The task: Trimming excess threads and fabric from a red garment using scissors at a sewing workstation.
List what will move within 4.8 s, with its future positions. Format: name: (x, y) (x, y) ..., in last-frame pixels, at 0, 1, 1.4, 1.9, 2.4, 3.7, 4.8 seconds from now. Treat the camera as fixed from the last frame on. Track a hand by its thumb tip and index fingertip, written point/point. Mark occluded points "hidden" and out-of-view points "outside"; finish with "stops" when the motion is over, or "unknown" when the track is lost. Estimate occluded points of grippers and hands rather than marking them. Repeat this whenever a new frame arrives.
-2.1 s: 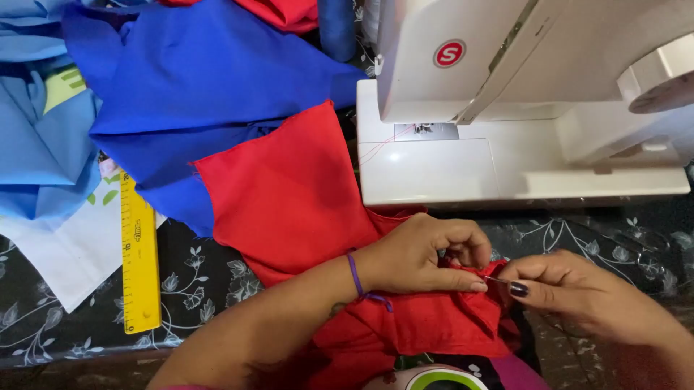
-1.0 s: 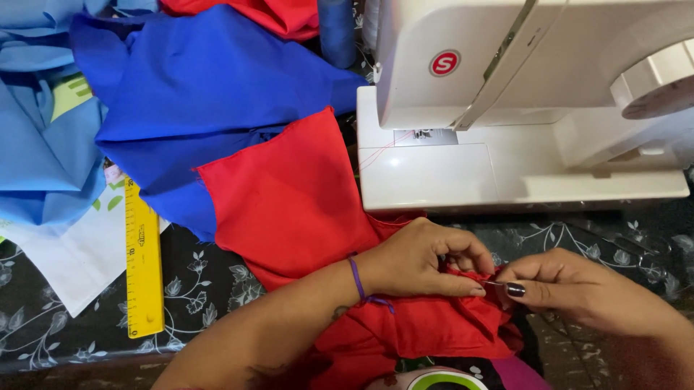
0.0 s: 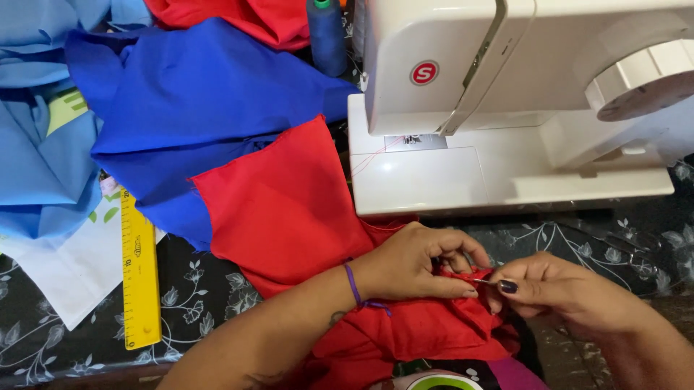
yellow-handled thread snips: (493, 284) (511, 266) (519, 268) (510, 277) (525, 263) (497, 295) (491, 296)
left hand: (473, 293)/(485, 265) (478, 294)/(478, 245) (485, 273)/(476, 269) (467, 259)/(460, 270) (472, 257)/(472, 264) (473, 250)/(475, 253) (471, 246)/(477, 249)
right hand: (503, 285)/(496, 316) (484, 278)/(471, 266) (494, 277)/(487, 274) (489, 282)/(475, 272) (497, 267)/(491, 261) (505, 263)/(480, 301) (497, 267)/(477, 307)

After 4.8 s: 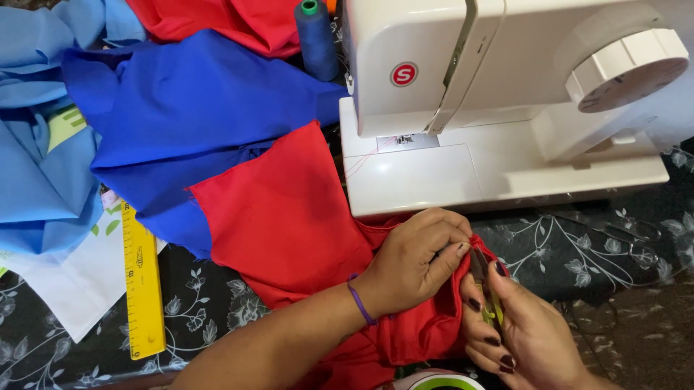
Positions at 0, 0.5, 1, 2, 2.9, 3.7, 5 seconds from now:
yellow-handled thread snips: (488, 292) (485, 289) (479, 287) (477, 285) (479, 283) (509, 260) (531, 254)
right hand: (492, 264)/(475, 304) (491, 263)/(467, 296) (482, 263)/(468, 296) (480, 257)/(468, 292) (482, 255)/(466, 289) (474, 258)/(476, 248) (494, 251)/(498, 251)

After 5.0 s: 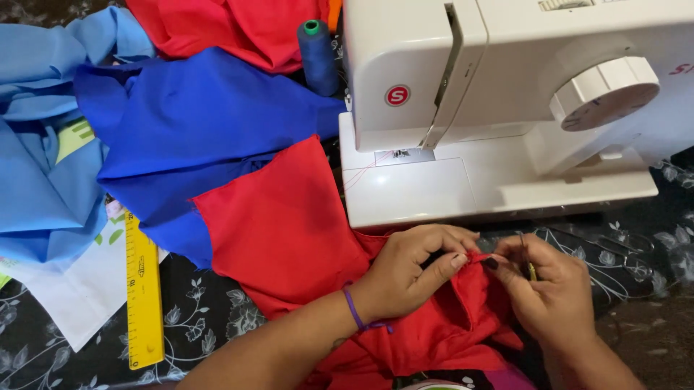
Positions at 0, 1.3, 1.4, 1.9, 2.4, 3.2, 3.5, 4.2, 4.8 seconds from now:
yellow-handled thread snips: (529, 265) (481, 298) (481, 298) (478, 294) (513, 295) (506, 290) (510, 283) (511, 272) (509, 246)
left hand: (461, 256)/(467, 259) (458, 252)/(465, 254) (458, 252)/(466, 254) (460, 253)/(467, 255) (459, 255)/(463, 254) (456, 257)/(460, 258) (451, 254)/(455, 253) (455, 253)/(455, 257) (438, 236)/(444, 247)
right hand: (493, 262)/(497, 262) (487, 280)/(459, 296) (488, 281)/(459, 294) (485, 274)/(463, 295) (491, 293)/(492, 272) (483, 280)/(484, 277) (484, 275)/(489, 272) (481, 271)/(478, 258) (481, 250)/(475, 243)

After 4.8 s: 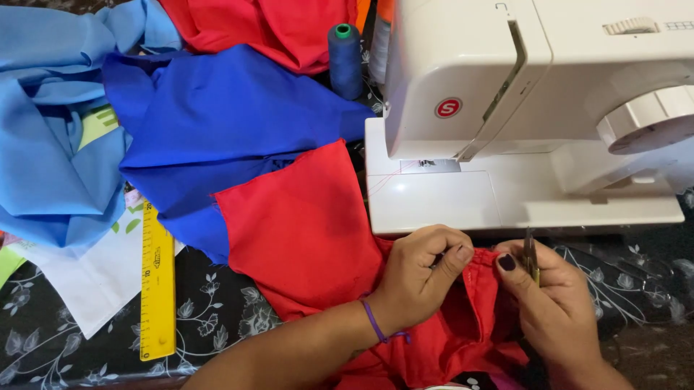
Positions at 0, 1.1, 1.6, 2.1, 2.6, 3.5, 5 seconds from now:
red garment: (348, 280) (348, 283) (352, 290) (353, 290) (362, 273) (350, 263) (365, 259)
yellow-handled thread snips: (531, 261) (523, 294) (586, 301) (598, 284) (596, 264) (561, 277) (527, 304)
left hand: (466, 247)/(469, 258) (477, 263)/(475, 271) (482, 263)/(478, 271) (483, 261)/(482, 268) (532, 235)/(520, 248) (508, 269)/(501, 273) (503, 264)/(499, 265)
right hand: (503, 263)/(495, 255) (505, 269)/(495, 263) (567, 276)/(553, 270) (573, 277)/(569, 259) (575, 259)/(553, 263) (523, 273)/(512, 273) (533, 274)/(507, 300)

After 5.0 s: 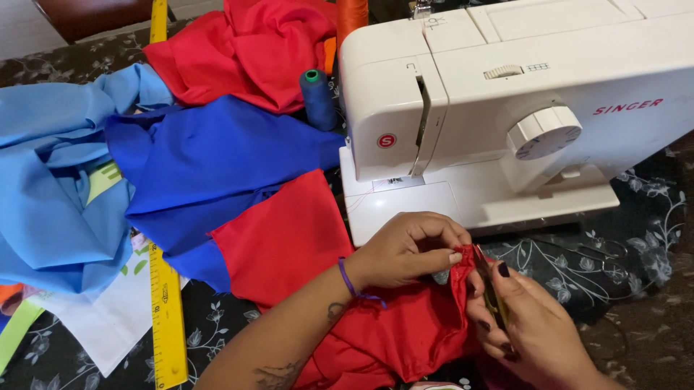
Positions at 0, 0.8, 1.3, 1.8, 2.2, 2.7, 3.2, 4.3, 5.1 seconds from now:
yellow-handled thread snips: (491, 290) (499, 294) (536, 280) (546, 260) (534, 280) (513, 278) (518, 268) (565, 253) hidden
left hand: (459, 256)/(458, 257) (460, 260)/(460, 264) (465, 268)/(466, 270) (457, 268)/(457, 267) (458, 270)/(450, 274) (472, 274)/(469, 269) (467, 271)/(472, 266) (460, 265)/(456, 268) (460, 252)/(458, 256)
right hand: (493, 263)/(475, 288) (502, 267)/(483, 295) (489, 269)/(490, 246) (508, 258)/(496, 246) (492, 297)/(513, 295) (484, 281)/(476, 278) (489, 267)/(490, 265) (533, 246)/(532, 239) (505, 280)/(485, 250)

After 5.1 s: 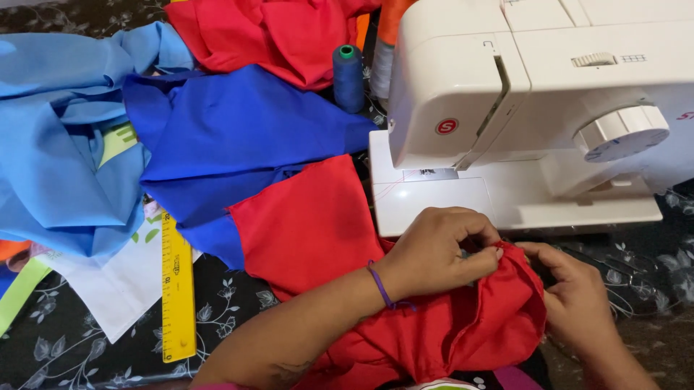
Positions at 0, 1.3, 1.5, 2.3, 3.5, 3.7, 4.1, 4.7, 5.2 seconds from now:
yellow-handled thread snips: hidden (542, 274) (550, 263) (542, 263) (515, 259) (516, 256) (524, 279) (573, 276) (553, 275)
left hand: (494, 251)/(490, 255) (496, 264)/(478, 262) (491, 264)/(487, 264) (511, 277)/(502, 274) (491, 260)/(500, 256) (492, 259)/(500, 255) (511, 284)/(520, 278) (504, 284)/(482, 278) (502, 276)/(492, 272)
right hand: (527, 284)/(508, 252) (515, 278)/(512, 276) (536, 265)/(525, 264) (523, 267)/(515, 251) unknown

